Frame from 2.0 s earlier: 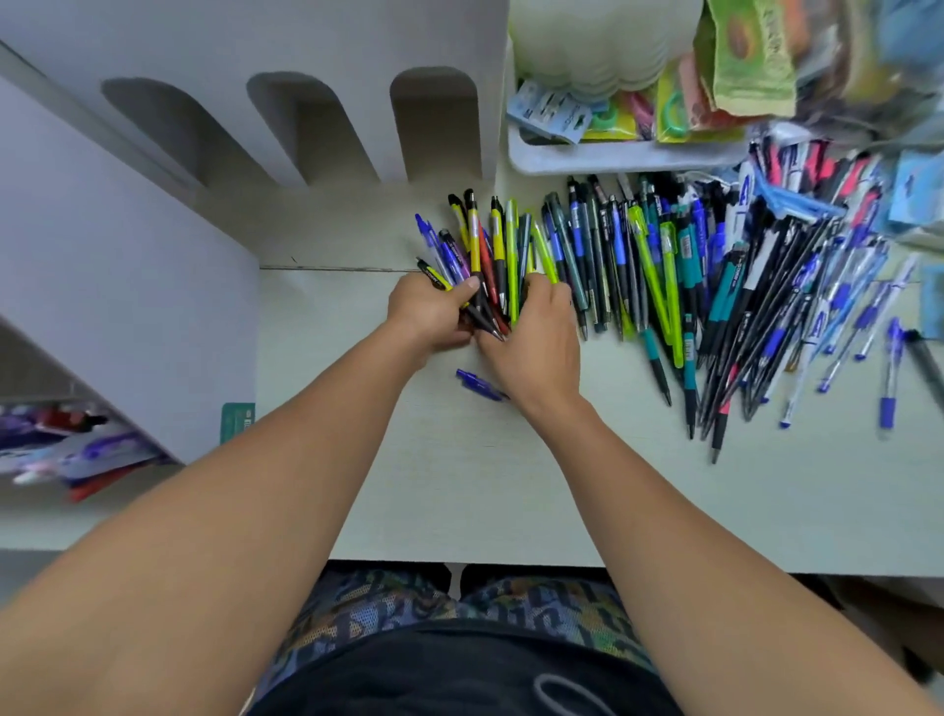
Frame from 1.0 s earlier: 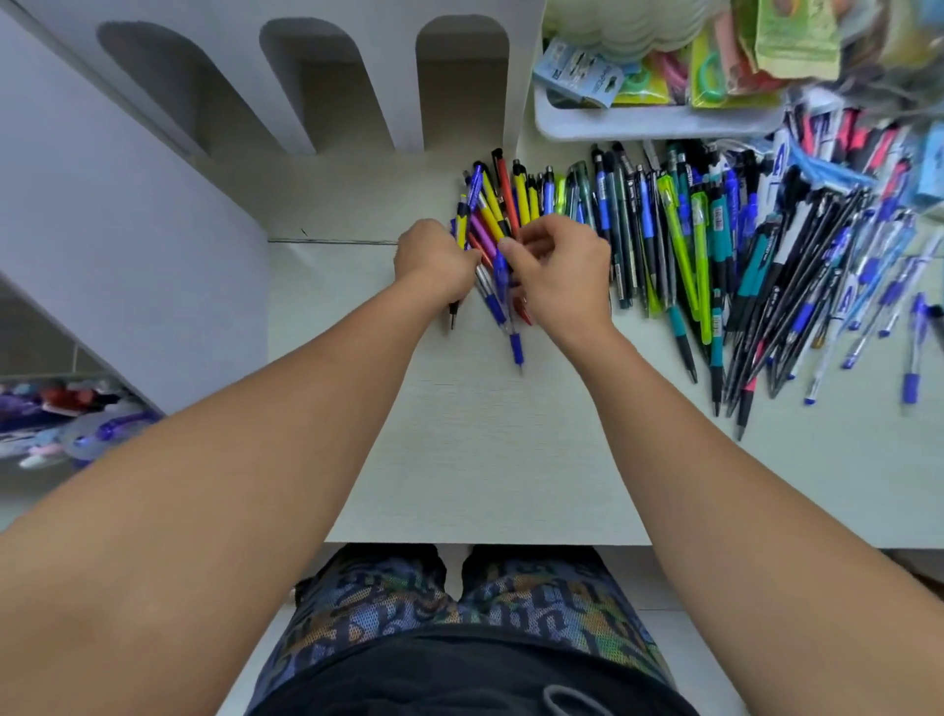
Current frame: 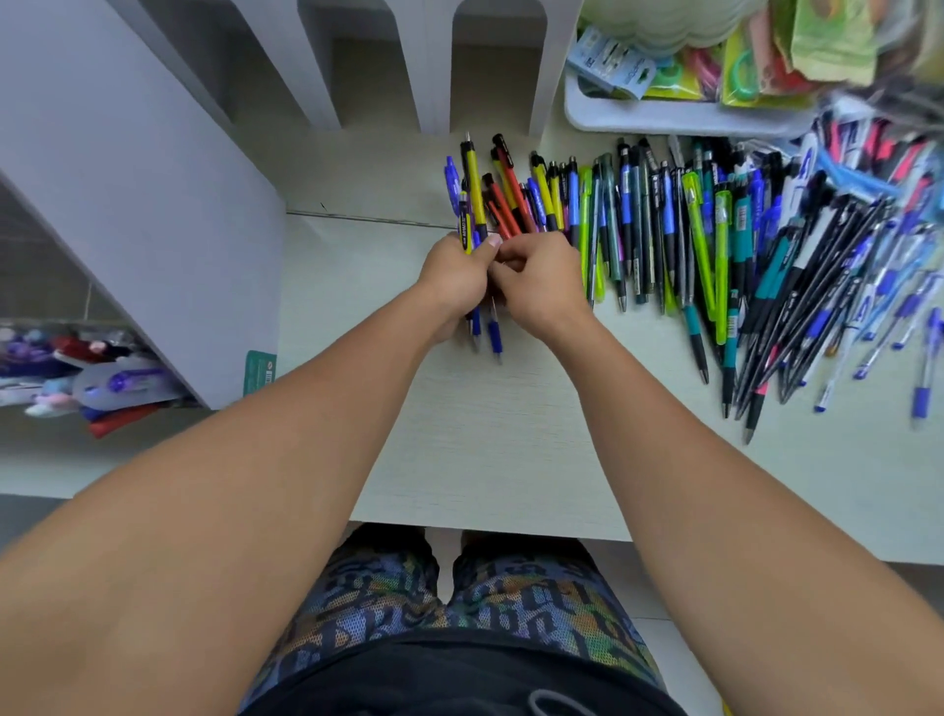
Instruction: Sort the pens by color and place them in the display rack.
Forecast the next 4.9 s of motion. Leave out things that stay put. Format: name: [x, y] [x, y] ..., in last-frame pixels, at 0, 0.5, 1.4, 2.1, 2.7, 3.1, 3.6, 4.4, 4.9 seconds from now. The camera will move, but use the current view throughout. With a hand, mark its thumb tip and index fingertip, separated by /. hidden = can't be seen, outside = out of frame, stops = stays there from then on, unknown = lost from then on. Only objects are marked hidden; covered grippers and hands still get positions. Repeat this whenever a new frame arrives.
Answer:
yellow and black pen: [468, 248] [406, 253] outside outside outside outside outside outside hidden
yellow and black pen: [475, 195] [465, 243] outside outside outside outside outside outside hidden
purple and black pen: [479, 236] [438, 256] outside outside outside outside outside stops
bunch of blue ballpoint pens: [485, 307] [401, 315] outside outside outside outside outside outside outside
blue ballpoint pen: [454, 189] [442, 219] outside outside outside outside outside outside outside
left hand: [493, 234]/[494, 246] [476, 279]/[449, 293] outside outside outside outside outside outside outside
right hand: [495, 261]/[486, 270] [473, 149]/[453, 145] outside outside unknown

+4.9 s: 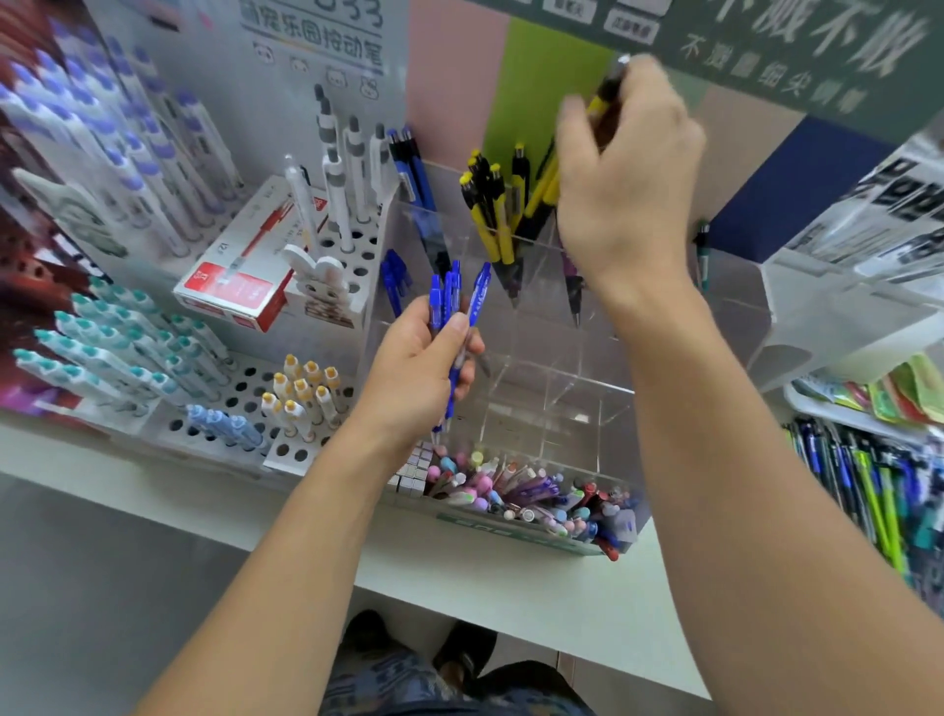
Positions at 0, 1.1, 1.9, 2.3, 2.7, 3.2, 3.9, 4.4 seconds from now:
yellow and black pen: [568, 155] [525, 198] stops
bunch of blue ballpoint pens: [444, 317] [449, 360] [421, 298] [408, 278] stops
blue ballpoint pen: [474, 307] [474, 311] [373, 339] [408, 313] [409, 309] [421, 305] [431, 299] [419, 313]
left hand: [460, 316]/[478, 313] [459, 341]/[458, 336] [362, 340]/[391, 322] [400, 328]/[408, 323] [396, 321]/[405, 309] [396, 323]/[409, 296] [417, 330]/[396, 290] [403, 329]/[392, 292]
right hand: [581, 85]/[595, 115] [463, 312]/[457, 334] [396, 290]/[422, 304] [413, 310]/[420, 306] [430, 303]/[410, 279] [413, 292]/[429, 251] [433, 285]/[433, 245] [446, 299]/[441, 263]

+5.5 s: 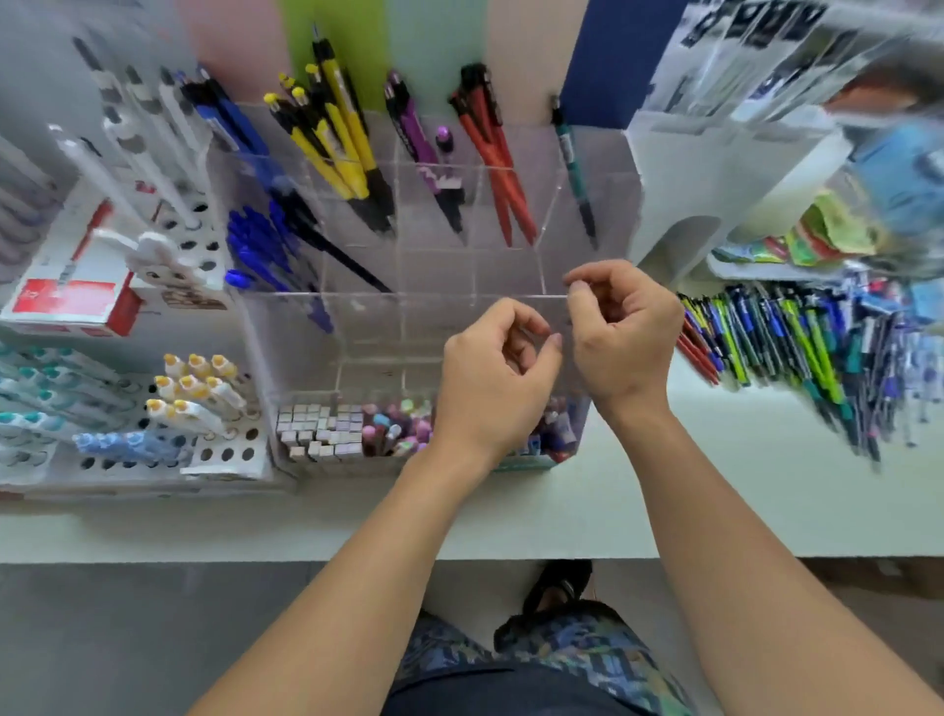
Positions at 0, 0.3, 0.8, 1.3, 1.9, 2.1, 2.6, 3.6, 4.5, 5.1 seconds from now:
orange-red pen: hidden hidden [678, 338] [684, 320] [694, 349] [708, 354] [702, 335] [235, 260] [255, 243] [392, 205]
red and black pen: hidden hidden hidden hidden [695, 355] [705, 352] [704, 323] [273, 235] [310, 290] [514, 106]
blue ballpoint pen: hidden hidden [699, 335] [705, 339] [715, 345] [730, 338] [729, 309] [405, 129] [211, 239] hidden
purple and black pen: hidden hidden hidden hidden hidden hidden [703, 324] [262, 243] [290, 228] [425, 220]
red and black pen: hidden hidden [682, 318] [678, 314] [689, 323] [697, 323] [655, 360] stops
left hand: [549, 337]/[542, 342] [696, 341]/[700, 339] [701, 342]/[664, 344] [715, 359]/[698, 354] [716, 370]/[710, 373] [736, 363]/[733, 378] [743, 331]/[733, 342] [287, 229]/[295, 251] [301, 242]/[320, 242] [426, 229]/[453, 225]
right hand: [576, 283]/[559, 280] [697, 318]/[677, 308] [732, 349]/[728, 346] [716, 350]/[727, 366] [737, 339]/[742, 371] [727, 302]/[705, 337] [712, 244]/[673, 270] [434, 87]/[426, 78] [291, 223]/[307, 260] [510, 76]/[501, 59]

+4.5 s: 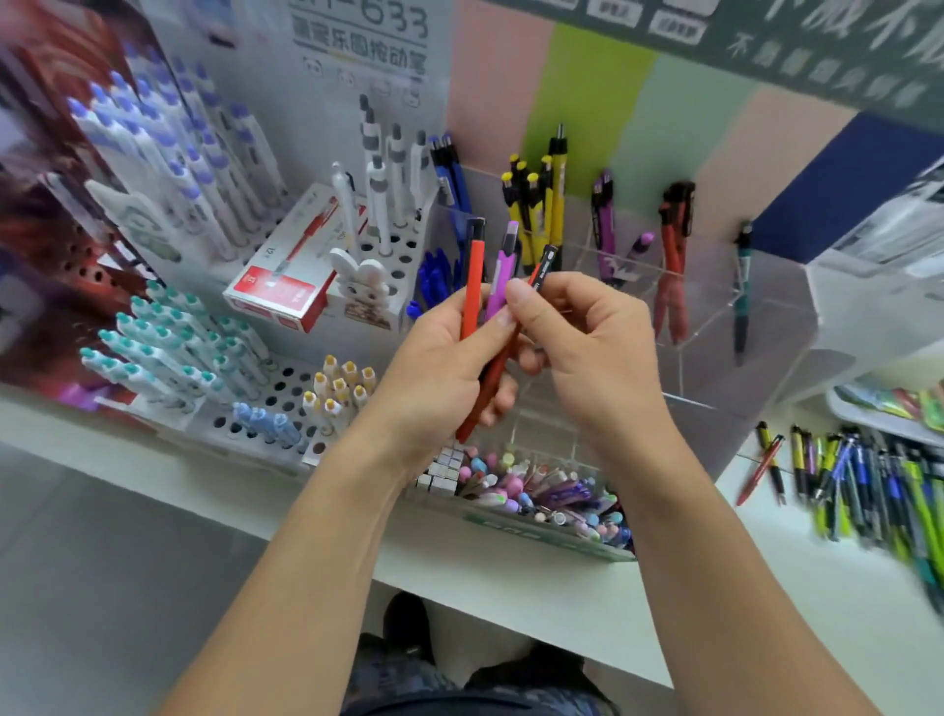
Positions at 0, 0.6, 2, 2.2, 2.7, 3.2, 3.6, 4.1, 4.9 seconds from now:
orange-red pen: [472, 295] [589, 290] [690, 243] hidden hidden hidden hidden hidden hidden
red and black pen: [504, 347] [722, 233] hidden hidden hidden [723, 239] stops
purple and black pen: [499, 288] [606, 308] [609, 225] [616, 211] [619, 235] [614, 246] stops
red and black pen: [760, 469] [760, 469] [760, 469] [760, 469] [760, 469] [760, 469] [791, 462] [802, 449] [802, 568]
pair of yellow and black pens: hidden hidden hidden hidden hidden hidden hidden [819, 454] [838, 492]
lime green pen: hidden hidden hidden hidden hidden hidden [846, 492] [849, 506] [852, 532]
blue and black pen: hidden hidden hidden hidden hidden hidden [815, 462] [815, 462] [802, 512]
purple and black pen: hidden hidden hidden hidden hidden hidden [844, 468] [847, 487] [852, 522]
left hand: [511, 305]/[528, 310] [613, 318]/[642, 322] [624, 242]/[651, 243] [634, 228]/[643, 219] [590, 251]/[597, 249] [855, 446]/[855, 458] [841, 507]/[758, 468] [850, 507]/[793, 473] [821, 571]/[823, 563]
right hand: [510, 288]/[507, 320] [732, 207]/[729, 191] [698, 217]/[704, 189] [690, 161]/[694, 174] [623, 195]/[625, 162] [921, 394]/[905, 408] [916, 545]/[914, 549] [865, 524]/[866, 530] [854, 536]/[842, 552]

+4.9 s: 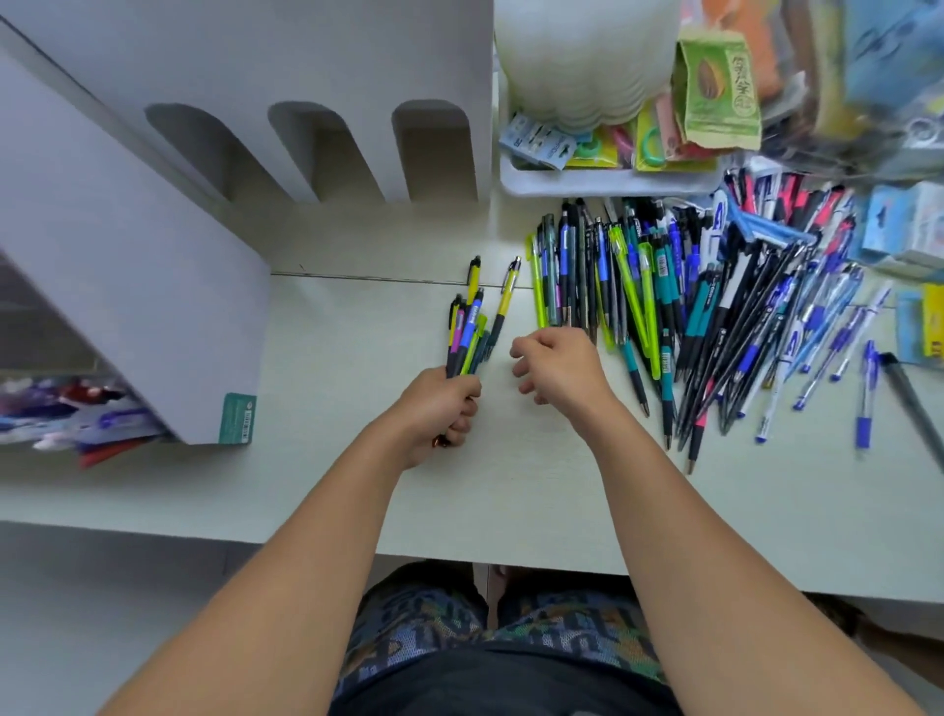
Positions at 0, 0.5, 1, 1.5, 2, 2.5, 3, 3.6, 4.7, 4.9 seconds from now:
red and black pen: [447, 399] [444, 439] [441, 487] [369, 530] [30, 357] outside outside outside outside outside
pair of yellow and black pens: [490, 298] [495, 315] [494, 335] [503, 345] [93, 346] outside outside outside outside outside
lime green pen: [472, 347] [472, 398] [451, 500] [374, 553] outside outside outside outside outside outside
dark teal pen: [481, 351] hidden hidden hidden hidden hidden hidden hidden outside outside
blue and black pen: [468, 332] [480, 366] [507, 360] [424, 396] [140, 363] outside outside outside outside outside
purple and black pen: [456, 337] [463, 375] [433, 394] [398, 417] outside outside outside outside outside outside
left hand: [473, 395]/[461, 388] [467, 422]/[471, 419] [517, 407]/[507, 416] [426, 437]/[421, 433] [81, 398]/[81, 391] outside outside outside outside outside
right hand: [521, 345]/[518, 366] [459, 340]/[462, 348] [469, 367]/[457, 369] [478, 320]/[462, 317] outside outside outside outside outside outside

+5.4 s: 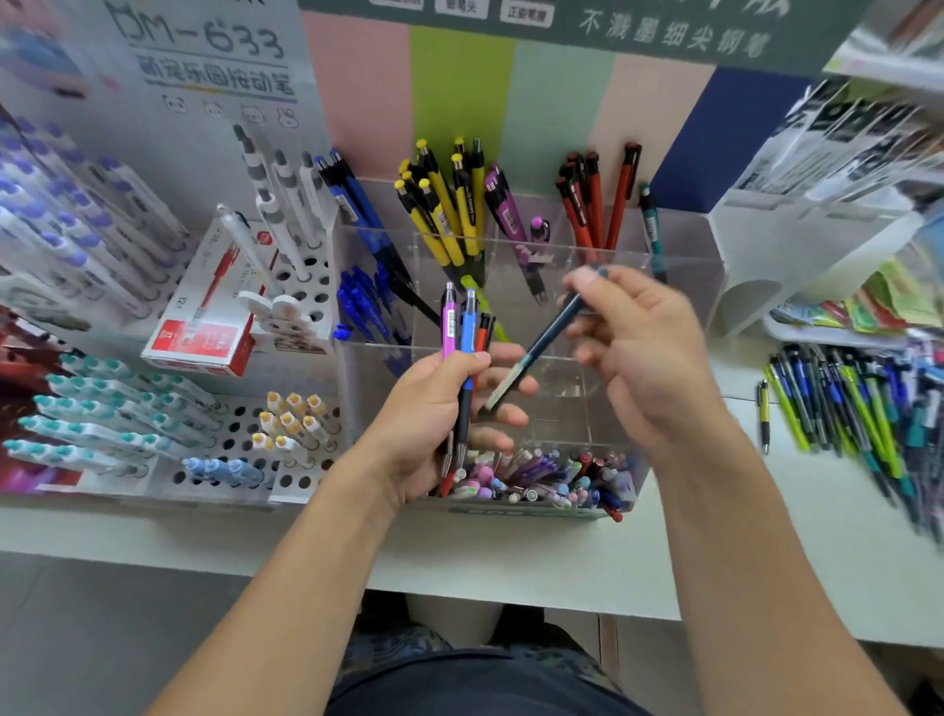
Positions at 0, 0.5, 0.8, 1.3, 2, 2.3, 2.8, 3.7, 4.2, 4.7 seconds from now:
red and black pen: [479, 343] [502, 389] [508, 374] [722, 141] [606, 194] hidden hidden hidden hidden hidden
dark teal pen: [540, 344] [585, 338] [558, 329] stops
yellow and black pen: [459, 344] [474, 344] [484, 344] [500, 335] [495, 379] [487, 293] [473, 207] hidden hidden hidden
blue and black pen: [466, 354] [489, 351] [496, 349] [519, 321] [510, 372] [415, 294] [408, 309] [415, 136] [360, 189] [360, 189]
purple and black pen: [448, 337] [474, 333] [469, 340] [485, 329] [482, 317] [394, 292] [389, 314] [327, 298] [368, 278] [648, 237]
left hand: [488, 357]/[524, 359] [516, 347]/[534, 365] [516, 349]/[532, 362] [532, 339]/[553, 341] [518, 342]/[529, 364] [438, 275]/[454, 304] [401, 300]/[453, 293] [328, 293]/[368, 305] [376, 302]/[371, 298] [557, 287]/[544, 270]
right hand: [571, 279]/[559, 290] [573, 308]/[579, 303] [550, 296]/[550, 313] [781, 101]/[750, 96] [490, 301]/[498, 316] [503, 213]/[511, 231] [445, 145]/[458, 170] [432, 107]/[432, 91] [321, 106]/[356, 138] [689, 190]/[671, 186]

